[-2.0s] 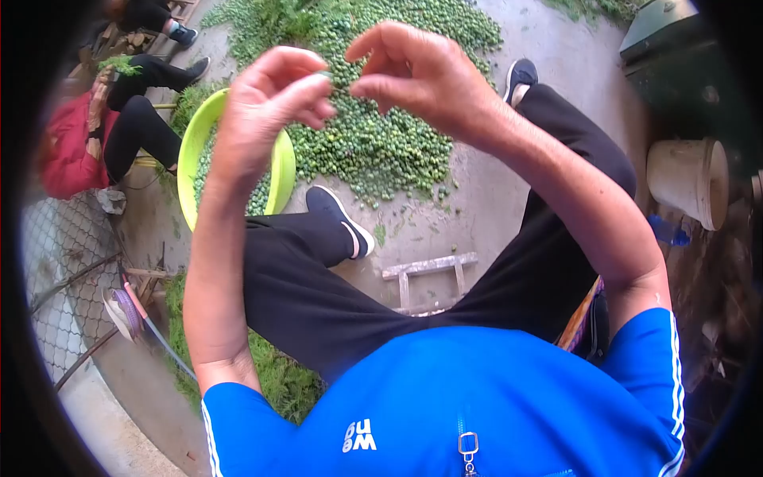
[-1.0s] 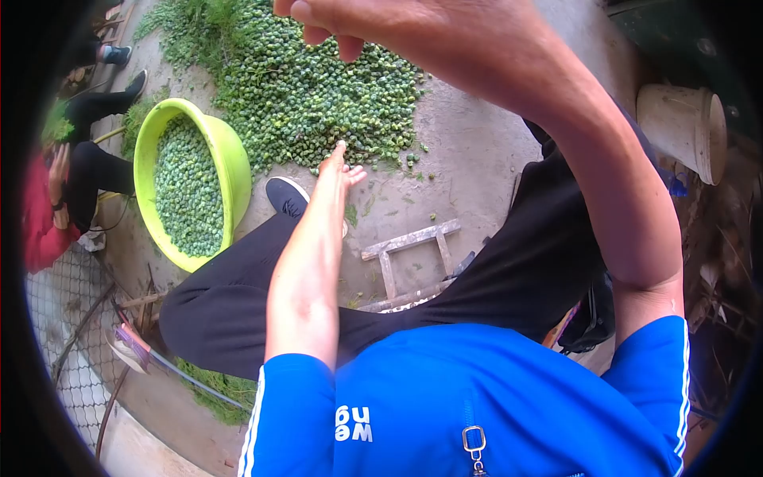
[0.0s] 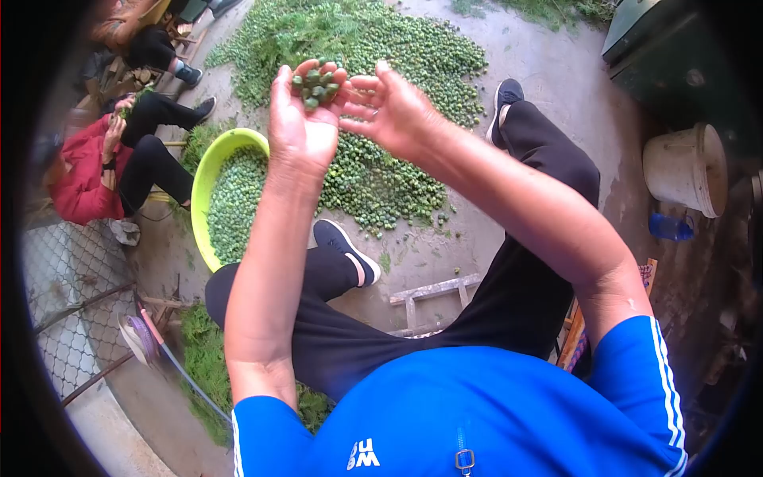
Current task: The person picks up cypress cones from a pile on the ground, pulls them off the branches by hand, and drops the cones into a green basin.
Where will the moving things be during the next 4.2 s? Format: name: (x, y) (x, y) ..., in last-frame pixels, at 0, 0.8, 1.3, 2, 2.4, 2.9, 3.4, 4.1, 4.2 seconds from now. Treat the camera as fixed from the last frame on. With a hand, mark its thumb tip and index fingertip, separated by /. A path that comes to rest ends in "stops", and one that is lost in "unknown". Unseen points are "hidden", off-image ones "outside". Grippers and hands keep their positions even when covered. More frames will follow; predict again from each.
handful of green cypress cones: (316, 86) (351, 60) (347, 65) (340, 91) (348, 75) stops
left hand: (283, 70)/(312, 64) (316, 78)/(311, 55) (275, 63)/(292, 51) (271, 74)/(278, 59) (305, 87)/(304, 73) (245, 72)/(274, 62) (262, 75)/(288, 66) (275, 81)/(283, 69) (266, 74)/(276, 62)
right hand: (380, 62)/(349, 82) (374, 21)/(319, 26) (368, 27)/(315, 35) (326, 49)/(302, 68) (358, 33)/(306, 46) stops

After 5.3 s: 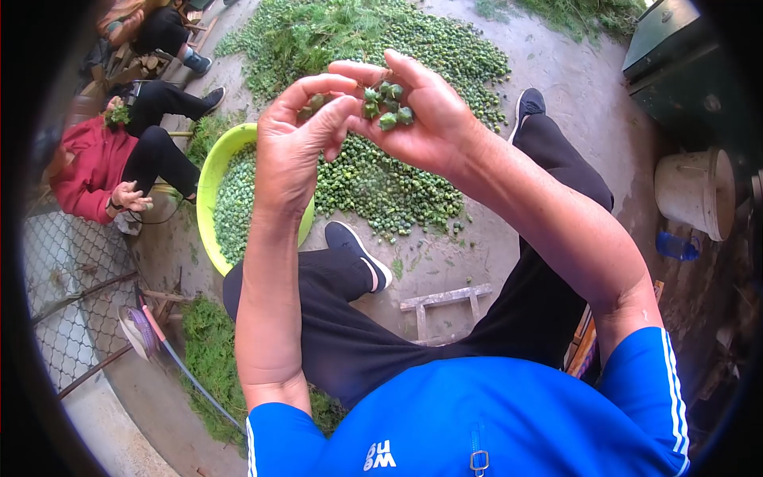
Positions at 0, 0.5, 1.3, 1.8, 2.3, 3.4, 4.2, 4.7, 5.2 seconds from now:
handful of green cypress cones: (387, 105) (386, 110) (382, 123) (375, 127) (370, 116) (354, 118) (356, 106) stops
left hand: (351, 98)/(349, 85) (365, 109)/(363, 92) (234, 125)/(267, 111) (258, 128)/(277, 124) (276, 137)/(278, 122) (370, 126)/(368, 99) (318, 116)/(332, 118) (333, 112)/(331, 108) (327, 115)/(333, 112)
right hand: (391, 57)/(337, 74) (385, 63)/(339, 80) (353, 81)/(328, 98) (352, 83)/(325, 110) (379, 59)/(317, 87) (377, 57)/(315, 89) (384, 52)/(321, 85) (377, 57)/(315, 93) (374, 60)/(317, 95)

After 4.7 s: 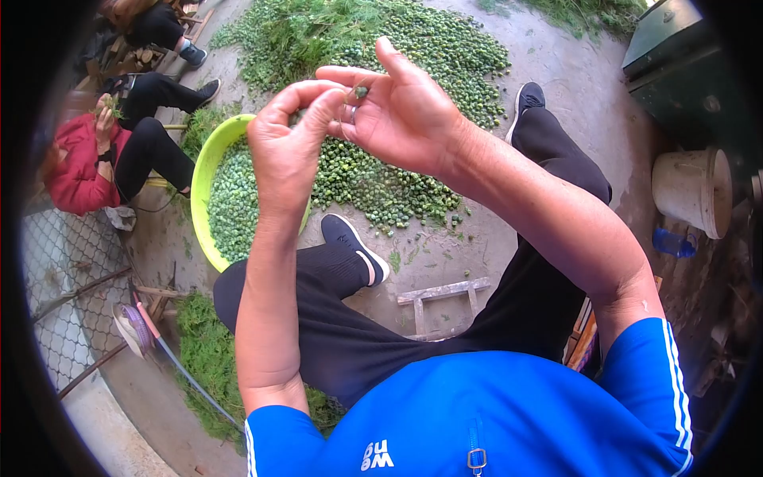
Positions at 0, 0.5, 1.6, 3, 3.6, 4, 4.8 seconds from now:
handful of green cypress cones: (360, 93) (360, 95) (232, 144) hidden hidden hidden hidden
left hand: (338, 96)/(336, 92) (333, 99)/(338, 96) (205, 120)/(236, 107) (344, 178)/(342, 166) (403, 143)/(401, 128) (412, 161)/(415, 146) (381, 112)/(382, 105)
right hand: (384, 42)/(319, 78) (381, 46)/(320, 80) (324, 159)/(329, 179) (455, 305)/(446, 293) (453, 289)/(445, 269) (456, 277)/(441, 249) (437, 115)/(418, 126)

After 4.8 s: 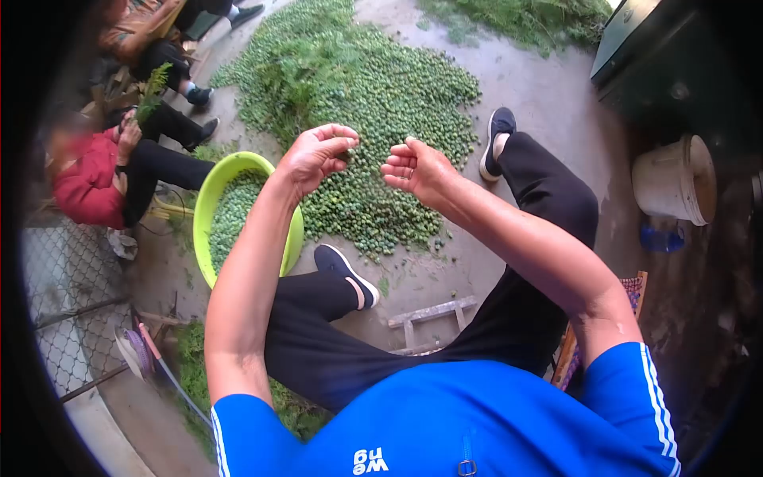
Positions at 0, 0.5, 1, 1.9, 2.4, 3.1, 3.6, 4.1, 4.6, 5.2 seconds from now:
handful of green cypress cones with sprigs: (340, 153) (372, 139) (353, 139) (358, 137) (353, 149) (355, 155) (358, 156) (357, 145) (360, 139) (362, 141)
left hand: (352, 140)/(353, 135) (330, 90)/(333, 78) (327, 118)/(336, 104) (330, 144)/(339, 127) (304, 128)/(313, 115) (322, 142)/(324, 119) (327, 143)/(331, 126) (281, 118)/(299, 112) (338, 155)/(341, 142) (333, 144)/(341, 140)
right hand: (402, 140)/(387, 152) (384, 102)/(352, 107) (370, 98)/(331, 108) (382, 86)/(327, 104) (339, 116)/(327, 125) (336, 129)/(332, 132) (337, 133)/(334, 134) (348, 108)/(331, 119) (386, 87)/(324, 106) (384, 93)/(326, 111)

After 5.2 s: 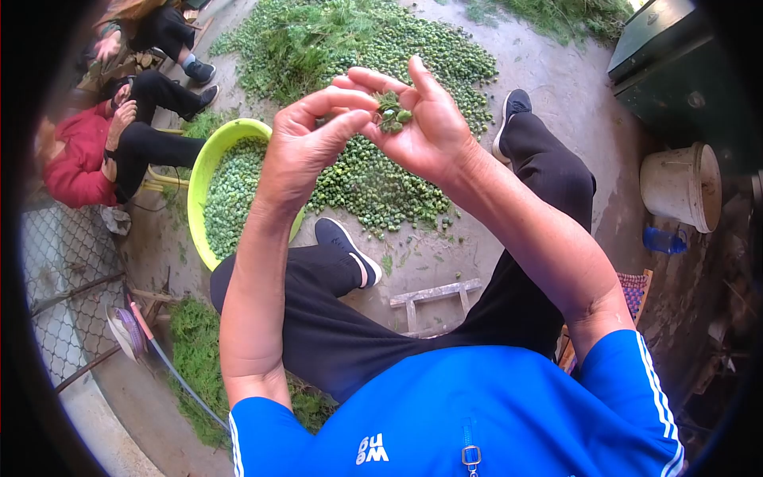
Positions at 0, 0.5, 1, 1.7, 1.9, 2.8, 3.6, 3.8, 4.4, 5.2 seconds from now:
handful of green cypress cones with sprigs: (390, 112) (379, 129) (383, 131) (382, 132) (384, 126) (384, 119) (364, 131) (367, 130) (364, 131) (355, 129)
left hand: (363, 111)/(372, 108) (340, 101)/(352, 96) (337, 101)/(340, 93) (341, 113)/(339, 88) (316, 90)/(330, 85) (205, 138)/(213, 126) (343, 143)/(348, 119) (343, 136)/(342, 121) (302, 121)/(310, 99) (346, 116)/(346, 99)
right hand: (418, 61)/(350, 75) (376, 83)/(349, 101) (360, 100)/(354, 102) (362, 99)/(353, 104) (381, 78)/(349, 103) (408, 63)/(347, 81) (381, 70)/(323, 102) (381, 72)/(327, 104) (383, 70)/(322, 99) (389, 72)/(334, 96)

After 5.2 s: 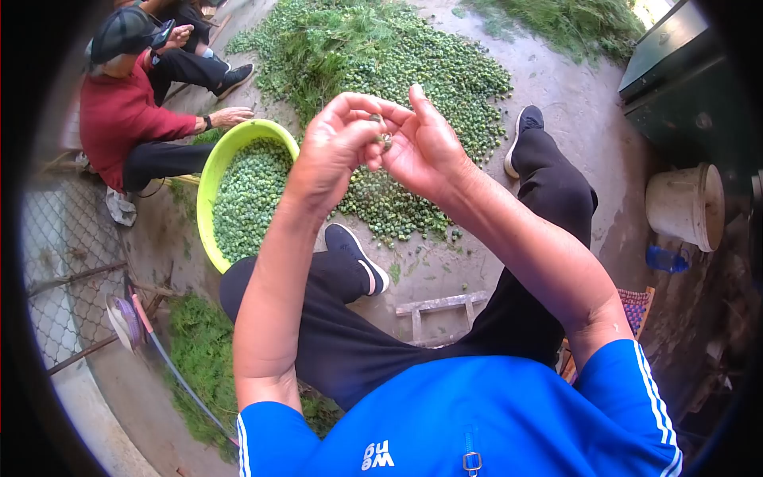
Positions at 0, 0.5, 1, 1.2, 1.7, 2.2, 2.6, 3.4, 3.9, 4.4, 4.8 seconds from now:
handful of green cypress cones with sprigs: (383, 138) (386, 130) (377, 121) (341, 132) (299, 145) hidden hidden hidden hidden hidden hidden
handful of green cypress cones: hidden hidden hidden hidden hidden hidden hidden hidden hidden (402, 112) (426, 92)
left hand: (377, 125)/(377, 108) (375, 125)/(378, 121) (366, 114)/(372, 110) (333, 109)/(357, 102) (287, 119)/(315, 114) (215, 171)/(206, 160) (251, 157)/(246, 145) (412, 191)/(399, 169) (405, 184)/(396, 188) (416, 99)/(416, 94) (430, 56)/(430, 36)
right hand: (417, 84)/(363, 104) (429, 73)/(367, 86) (427, 71)/(368, 91) (431, 73)/(371, 90) (380, 109)/(387, 88) (396, 111)/(383, 104) (400, 114)/(389, 106) (488, 80)/(473, 85) (491, 95)/(469, 98) (467, 64)/(441, 75) (443, 64)/(412, 60)

